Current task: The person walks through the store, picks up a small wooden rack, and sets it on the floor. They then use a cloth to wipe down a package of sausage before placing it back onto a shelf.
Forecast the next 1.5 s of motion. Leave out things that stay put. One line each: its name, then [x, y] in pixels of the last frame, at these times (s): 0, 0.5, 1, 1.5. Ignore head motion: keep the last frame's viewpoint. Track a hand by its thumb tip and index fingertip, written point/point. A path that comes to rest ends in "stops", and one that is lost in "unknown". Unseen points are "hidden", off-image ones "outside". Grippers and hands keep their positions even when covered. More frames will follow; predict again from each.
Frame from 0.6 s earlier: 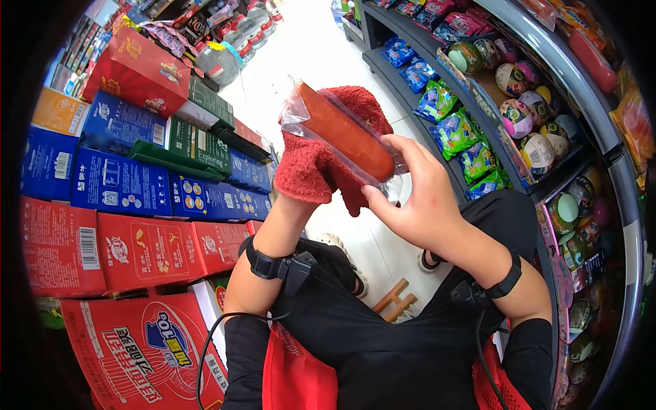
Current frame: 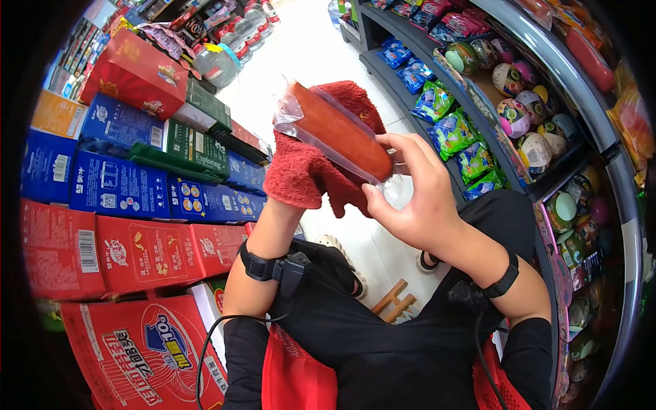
red sausage in clear wrapper: [340, 134] [332, 139] stops
red terry cloth: [318, 160] [311, 155] [309, 149] [308, 150]
left hand: [291, 142]/[325, 100] [274, 139]/[295, 110] [270, 130]/[290, 108] [270, 131]/[290, 110]
right hand: [372, 188]/[382, 144] [380, 183]/[390, 153] [378, 183]/[392, 156] [375, 187]/[388, 160]

